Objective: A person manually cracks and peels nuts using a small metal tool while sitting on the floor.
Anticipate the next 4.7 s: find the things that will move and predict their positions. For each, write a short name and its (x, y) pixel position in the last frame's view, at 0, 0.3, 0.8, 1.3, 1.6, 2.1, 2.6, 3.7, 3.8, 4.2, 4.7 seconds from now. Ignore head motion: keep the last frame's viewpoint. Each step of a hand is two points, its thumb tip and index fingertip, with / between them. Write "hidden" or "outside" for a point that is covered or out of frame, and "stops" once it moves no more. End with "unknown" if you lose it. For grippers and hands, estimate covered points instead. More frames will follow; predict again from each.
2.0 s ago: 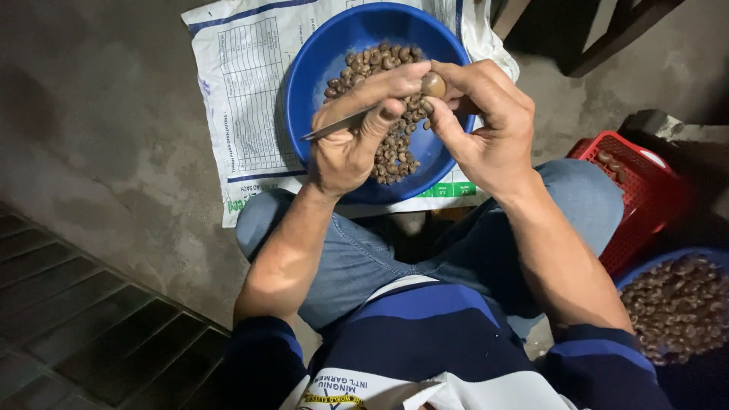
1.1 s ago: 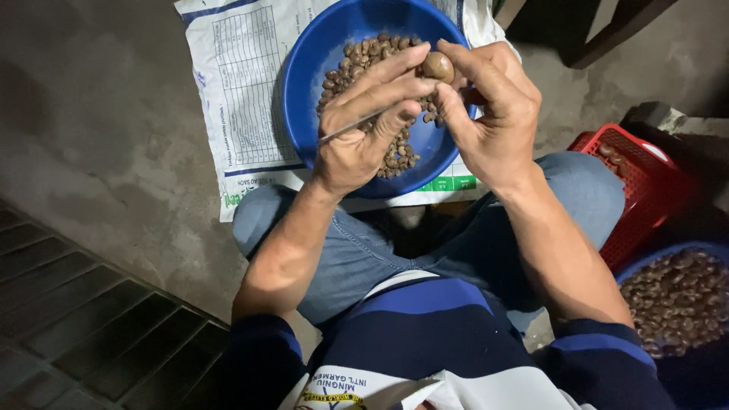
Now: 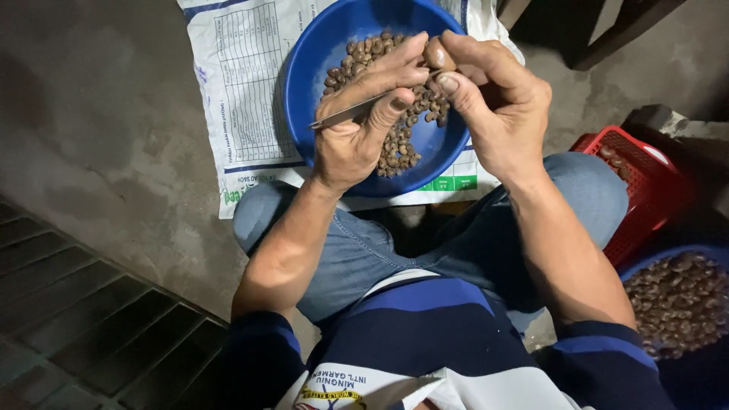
small flat metal knife: (364, 106) (369, 108) (362, 104) (377, 111) (374, 109) (375, 118) (321, 68) (269, 70) (260, 72) (235, 68) (236, 57)
brown cashew nut: (439, 55) (446, 58) (441, 69) (444, 64) (440, 62) (442, 63) hidden hidden hidden hidden hidden
left hand: (411, 105)/(422, 80) (414, 105)/(423, 76) (411, 104)/(420, 80) (422, 110)/(433, 86) (414, 103)/(427, 79) (425, 112)/(431, 80) (318, 88)/(337, 52) (298, 56)/(313, 39) (286, 53)/(305, 36) (247, 55)/(275, 37) (241, 46)/(274, 21)
right hand: (440, 83)/(448, 40) (448, 82)/(456, 44) (433, 93)/(445, 50) (443, 85)/(453, 48) (436, 85)/(450, 50) (437, 87)/(449, 54) (565, 93)/(562, 90) unknown

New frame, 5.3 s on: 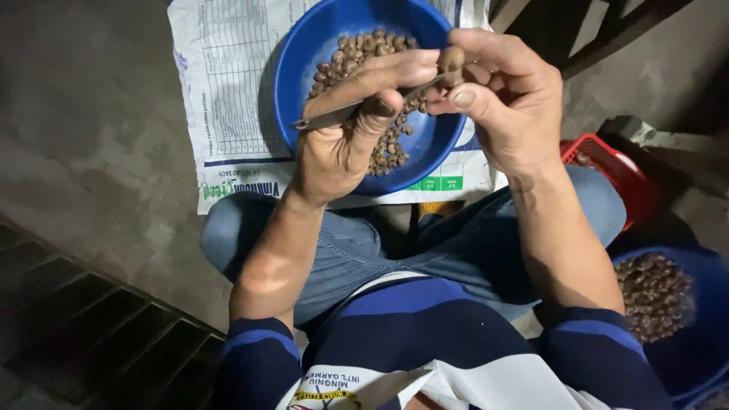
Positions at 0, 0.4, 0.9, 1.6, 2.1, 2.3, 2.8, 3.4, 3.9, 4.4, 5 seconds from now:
small flat metal knife: (367, 104) (364, 130) (356, 135) (372, 133) (358, 118) (351, 116) (352, 109) (357, 114) (349, 109) (355, 113) (363, 116)
brown cashew nut: (451, 65) (435, 87) (434, 84) (425, 68) (422, 75) (422, 78) (425, 79) (423, 70) (424, 74) (423, 72) (423, 66)
left hand: (396, 114)/(424, 79) (409, 126)/(415, 89) (405, 119)/(411, 90) (416, 116)/(423, 85) (402, 111)/(407, 81) (392, 109)/(400, 80) (392, 106)/(400, 75) (400, 110)/(409, 79) (390, 107)/(402, 73) (399, 112)/(406, 79) (405, 115)/(415, 84)
right hand: (454, 100)/(461, 39) (444, 112)/(436, 68) (444, 110)/(438, 63) (437, 95)/(433, 48) (428, 104)/(426, 51) (425, 102)/(426, 56) (432, 98)/(428, 59) (438, 88)/(433, 45) (430, 97)/(426, 53) (435, 92)/(421, 58) (435, 88)/(416, 62)

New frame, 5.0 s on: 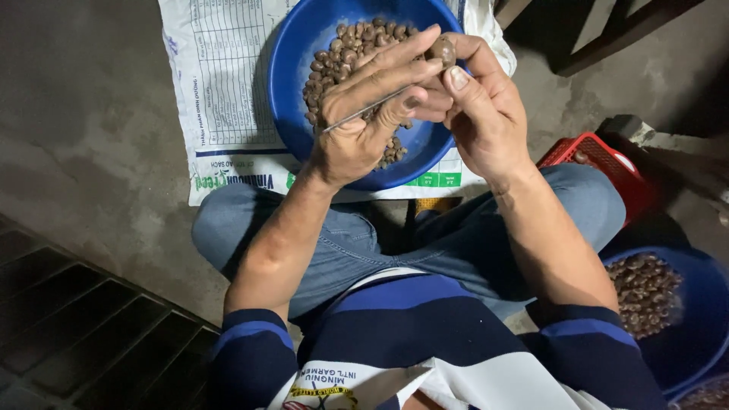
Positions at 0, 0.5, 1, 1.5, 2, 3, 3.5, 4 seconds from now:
small flat metal knife: (378, 104) (375, 96) (364, 94) (362, 92) (357, 91) (369, 96) (359, 93) (354, 81)
brown cashew nut: (442, 54) (441, 71) (444, 71) (438, 75) (443, 70) (441, 73) (439, 82) (445, 81)
left hand: (422, 105)/(435, 72) (420, 105)/(430, 70) (409, 102)/(426, 72) (408, 105)/(421, 82) (401, 102)/(416, 74) (405, 108)/(423, 86) (387, 101)/(409, 78) (387, 92)/(408, 59)
right hand: (454, 77)/(434, 49) (452, 80)/(430, 72) (438, 94)/(441, 68) (431, 99)/(445, 76) (431, 93)/(451, 72) (427, 98)/(468, 79) (428, 105)/(464, 86) (431, 104)/(473, 86)

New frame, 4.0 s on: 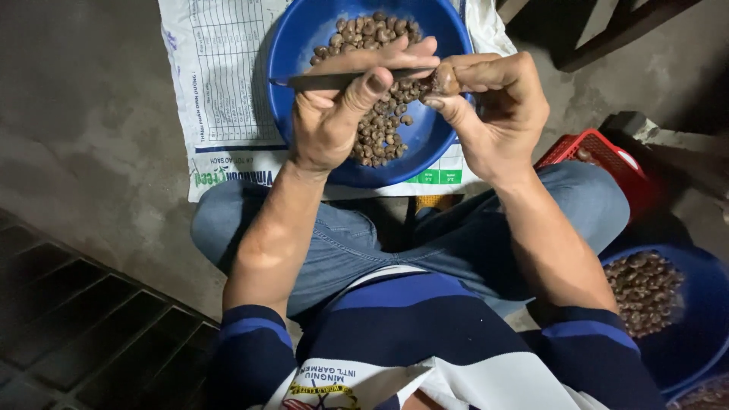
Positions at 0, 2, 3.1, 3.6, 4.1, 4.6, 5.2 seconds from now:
small flat metal knife: (351, 80) (245, 68) (316, 81) (350, 67) (345, 63) (348, 71) (346, 74)
pale tan cashew nut: hidden hidden (436, 39) (448, 50) (438, 34) (441, 35) (432, 39)
left hand: (385, 90)/(405, 57) (269, 58)/(277, 32) (376, 91)/(397, 53) (391, 75)/(410, 42) (388, 71)/(403, 37) (389, 83)/(409, 46) (390, 80)/(404, 46)

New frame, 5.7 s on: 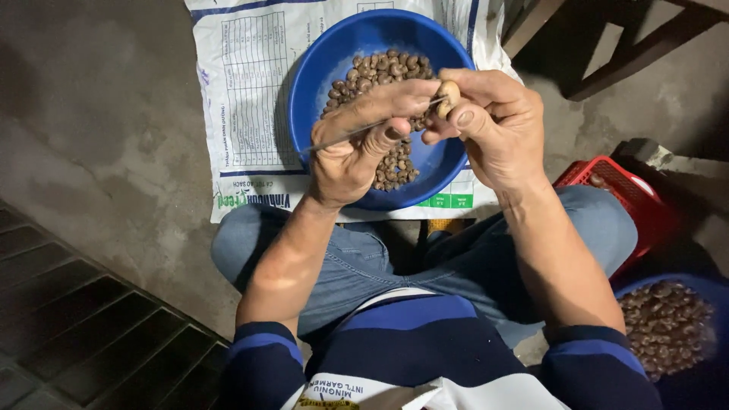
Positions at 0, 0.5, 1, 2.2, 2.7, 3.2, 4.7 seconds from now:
right hand: (457, 118)/(449, 80) (444, 125)/(464, 90) (439, 126)/(463, 94) (441, 114)/(465, 83) (447, 116)/(464, 80) (444, 126)/(455, 80) (428, 126)/(452, 86)

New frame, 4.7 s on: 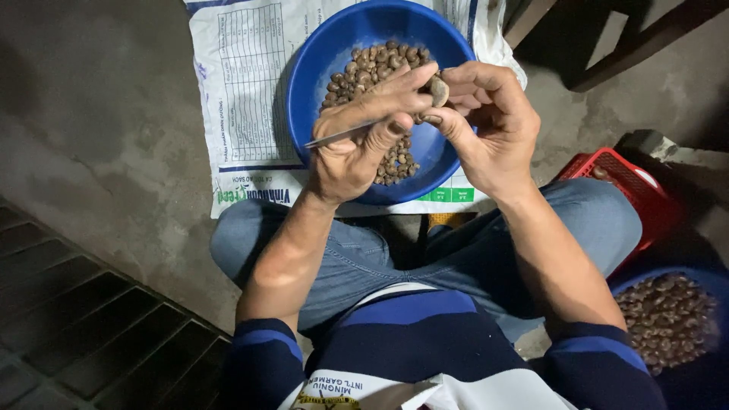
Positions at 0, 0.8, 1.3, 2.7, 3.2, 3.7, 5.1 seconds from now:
small flat metal knife: (367, 125) (361, 118) (365, 124) hidden (282, 99) (268, 105) (336, 79)
left hand: (410, 130)/(424, 106) (404, 125)/(417, 96) (406, 127)/(419, 101) (266, 81)/(290, 53) (283, 90)/(296, 71) (279, 92)/(289, 69) (372, 80)/(385, 50)
right hand: (427, 118)/(451, 77) (434, 114)/(452, 74) (433, 112)/(446, 78) (716, 162)/(716, 155) (671, 181)/(678, 174) (425, 106)/(430, 104) (436, 75)/(439, 24)

